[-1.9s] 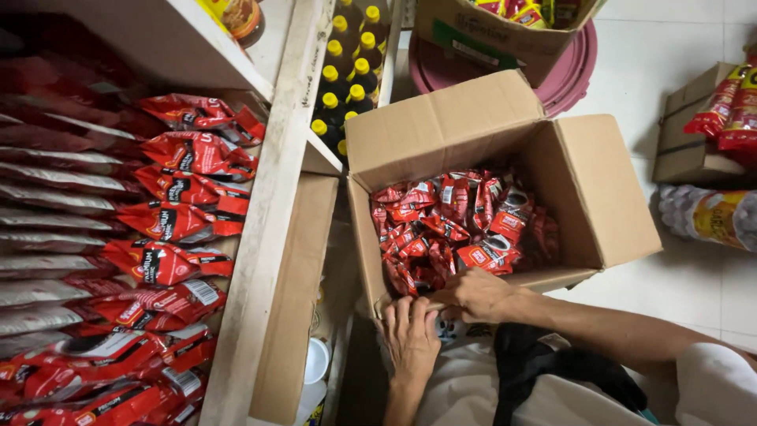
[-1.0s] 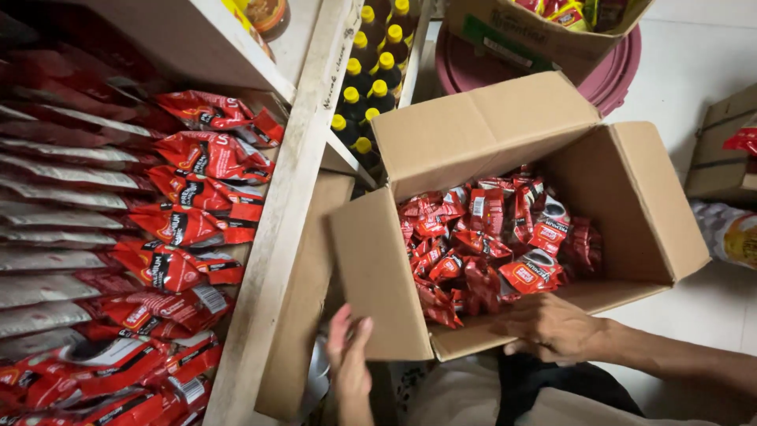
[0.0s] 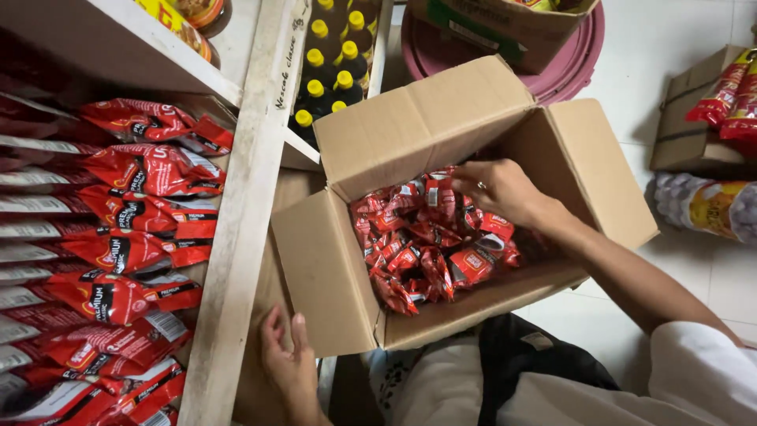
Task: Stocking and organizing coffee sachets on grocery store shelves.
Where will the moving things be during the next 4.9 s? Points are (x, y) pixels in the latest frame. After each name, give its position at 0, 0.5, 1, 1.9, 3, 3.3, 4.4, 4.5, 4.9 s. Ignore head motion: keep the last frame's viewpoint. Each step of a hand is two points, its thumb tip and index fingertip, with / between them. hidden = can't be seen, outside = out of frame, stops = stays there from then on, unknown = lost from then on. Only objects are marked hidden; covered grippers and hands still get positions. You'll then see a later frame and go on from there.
red Premium Classic coffee sachet: hidden (423, 217) (399, 228) (365, 240) (374, 241) (377, 229) (372, 243) (367, 245) (314, 176)
left hand: (300, 318)/(278, 307) (378, 255)/(368, 234) (390, 231)/(383, 216) (370, 239)/(336, 215) (372, 240)/(350, 221) (346, 243)/(352, 216) (317, 237)/(352, 218) (304, 240)/(347, 218) (316, 270)/(256, 235)
right hand: (453, 192)/(450, 185) (437, 230)/(431, 203) (418, 242)/(402, 201) (383, 221)/(377, 198) (392, 209)/(368, 210) (391, 214)/(396, 211) (393, 252)/(382, 211) (393, 258)/(382, 222) (359, 199)/(359, 158)

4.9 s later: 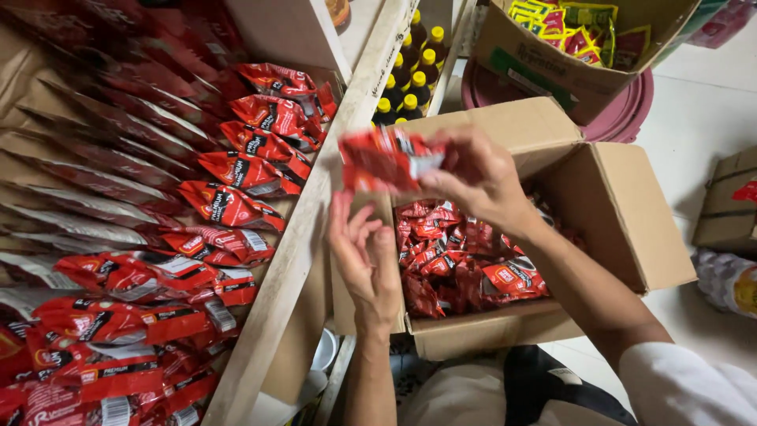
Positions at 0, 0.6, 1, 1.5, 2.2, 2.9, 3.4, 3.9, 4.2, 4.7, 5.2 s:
red Premium Classic coffee sachet: (388, 160) (274, 32) (260, 43) (259, 21) stops
small red Nescafe sachet: hidden hidden hidden hidden (428, 214) (425, 214) (425, 213) (417, 216) (404, 207) (369, 181) (115, 51)
left hand: (382, 228)/(336, 194) (393, 231)/(360, 206) (362, 174)/(345, 147) (326, 137)/(295, 104) (384, 222)/(375, 204) (417, 221)/(409, 213) (412, 225)/(399, 207) (395, 222)/(395, 215) (375, 216)/(369, 202) (355, 229)/(314, 207) (211, 151)/(99, 126)
right hand: (426, 179)/(432, 146) (310, 64)/(314, 28) (298, 72)/(289, 33) (398, 149)/(401, 130) (437, 209)/(428, 194) (451, 223)/(443, 199) (445, 219)/(447, 199) (439, 221)/(437, 200) (426, 216)/(426, 192) (400, 191)/(400, 165) (143, 73)/(131, 28)

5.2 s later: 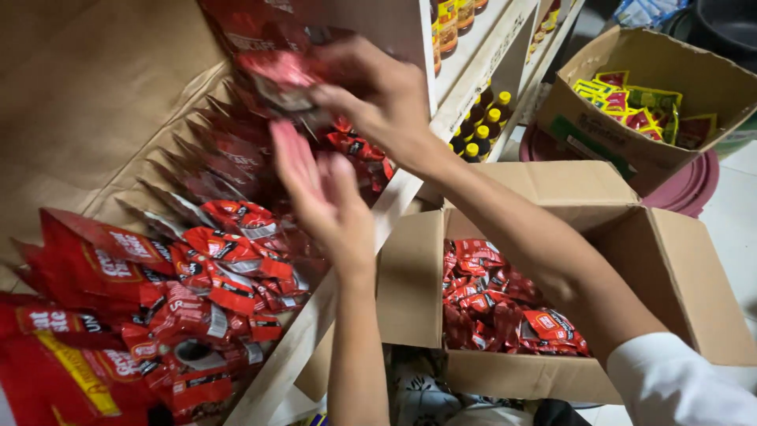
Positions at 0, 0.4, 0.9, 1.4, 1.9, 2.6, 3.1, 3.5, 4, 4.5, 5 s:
small red Nescafe sachet: (282, 80) (238, 24) (230, 26) (216, 38) (235, 57) (254, 64) stops
small red Nescafe sachet: hidden hidden hidden hidden hidden hidden hidden hidden (465, 254) (474, 253) (491, 250)
left hand: (344, 155)/(279, 124) (135, 57)/(159, 38) (128, 13)/(167, 10) (120, 19)/(157, 21) (125, 25)/(149, 21) (195, 9)/(202, 21) (345, 108)/(325, 84) (499, 245)/(486, 212) (462, 270)/(453, 251) (472, 269)/(462, 248) (473, 270)/(454, 245)
right hand: (320, 94)/(323, 65) (262, 38)/(258, 6) (278, 54)/(256, 23) (289, 58)/(263, 28) (300, 69)/(269, 41) (422, 112)/(409, 97) (509, 172)/(505, 166) (525, 229)/(531, 238) (460, 244)/(472, 244) (476, 246)/(482, 242) (525, 248)/(520, 246)

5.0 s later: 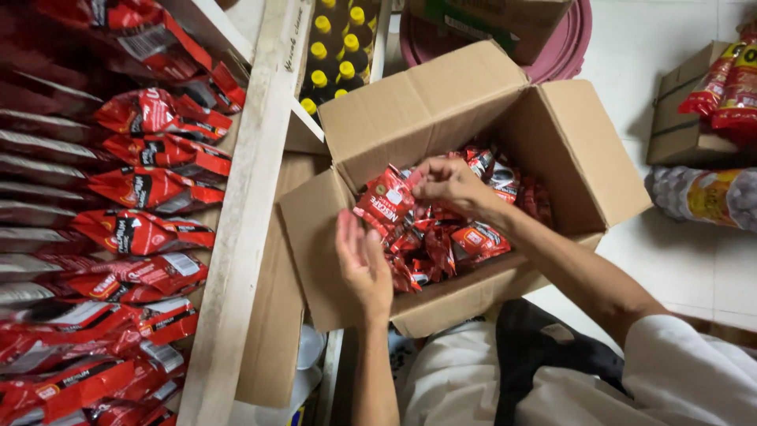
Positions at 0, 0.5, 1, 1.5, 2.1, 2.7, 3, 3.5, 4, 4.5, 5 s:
small red Nescafe sachet: (386, 201) (384, 229) (369, 229) (359, 231) (371, 227) (373, 228) (351, 221) outside outside outside outside
left hand: (371, 233)/(343, 214) (370, 240)/(344, 214) (385, 242)/(343, 211) (340, 240)/(328, 214) (340, 238)/(330, 218) (346, 236)/(348, 229) (327, 238)/(311, 224) (325, 251)/(288, 229) (342, 249)/(312, 225) (344, 247)/(316, 224) (352, 243)/(331, 221)
right hand: (418, 187)/(413, 186) (416, 247)/(392, 194) (397, 233)/(395, 211) (392, 236)/(391, 221) (390, 222)/(395, 219) (400, 213)/(401, 209) (383, 209)/(382, 203) (57, 145)/(31, 119) outside outside outside

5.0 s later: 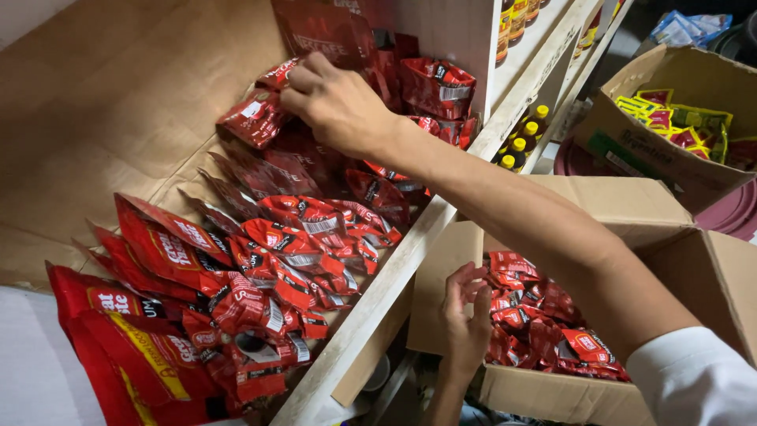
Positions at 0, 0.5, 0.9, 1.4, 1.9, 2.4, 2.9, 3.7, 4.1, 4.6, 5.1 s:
small red Nescafe sachet: (282, 76) (317, 99) hidden hidden hidden hidden hidden hidden hidden hidden hidden
small red Nescafe sachet: hidden hidden hidden (568, 292) (568, 292) (568, 292) (568, 292) (565, 308) (537, 310) stops
left hand: (486, 288)/(472, 266) (495, 308)/(485, 288) (495, 324)/(485, 303) (483, 317)/(470, 296) (483, 314)/(469, 294) (487, 315)/(473, 295) (494, 322)/(478, 299) (503, 321)/(490, 298) (524, 324)/(517, 300) (508, 325)/(509, 310) (514, 320)/(493, 294)
right hand: (308, 113)/(289, 96) (373, 167)/(346, 140) (515, 257)/(510, 244) (574, 359)/(557, 326) (548, 366)/(533, 342) (538, 360)/(537, 340) (588, 304)/(585, 294) (569, 305)/(566, 299) (557, 319)/(559, 304) (546, 345)/(546, 310) (532, 341)/(541, 294)

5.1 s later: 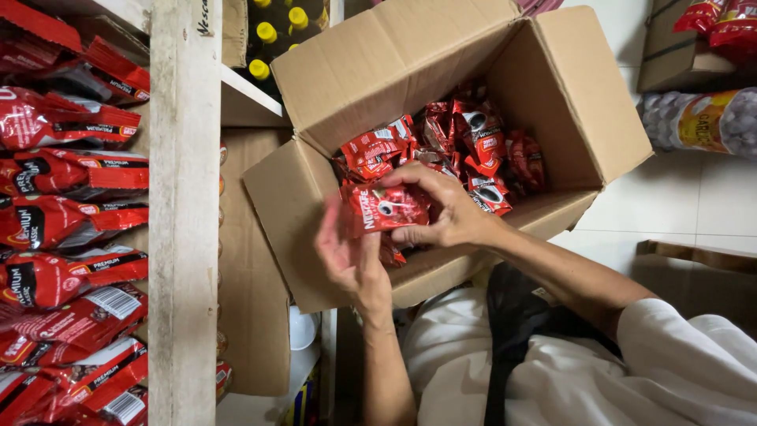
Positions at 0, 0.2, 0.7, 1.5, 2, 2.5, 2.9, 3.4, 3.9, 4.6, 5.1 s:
small red Nescafe sachet: (386, 208) (367, 208) (375, 213) (375, 199) (374, 196) (376, 195) (372, 198) (380, 207) (377, 202) (360, 204) (360, 207)
left hand: (372, 227)/(337, 209) (359, 230)/(335, 214) (351, 230)/(345, 224) (360, 213)/(367, 215) (357, 211)/(366, 217) (367, 216)/(366, 211) (369, 223)/(364, 217) (347, 227)/(342, 213) (345, 224)/(342, 217) (353, 222)/(348, 221) (349, 225)/(339, 222)
right hand: (398, 242)/(387, 183) (400, 217)/(389, 181) (396, 213)/(389, 199) (395, 201)/(394, 193) (392, 187)/(384, 179) (392, 196)/(392, 195) (391, 215)/(394, 200) (410, 207)/(408, 199) (407, 198)/(407, 191) (389, 201)/(390, 191) (386, 215)/(388, 201)

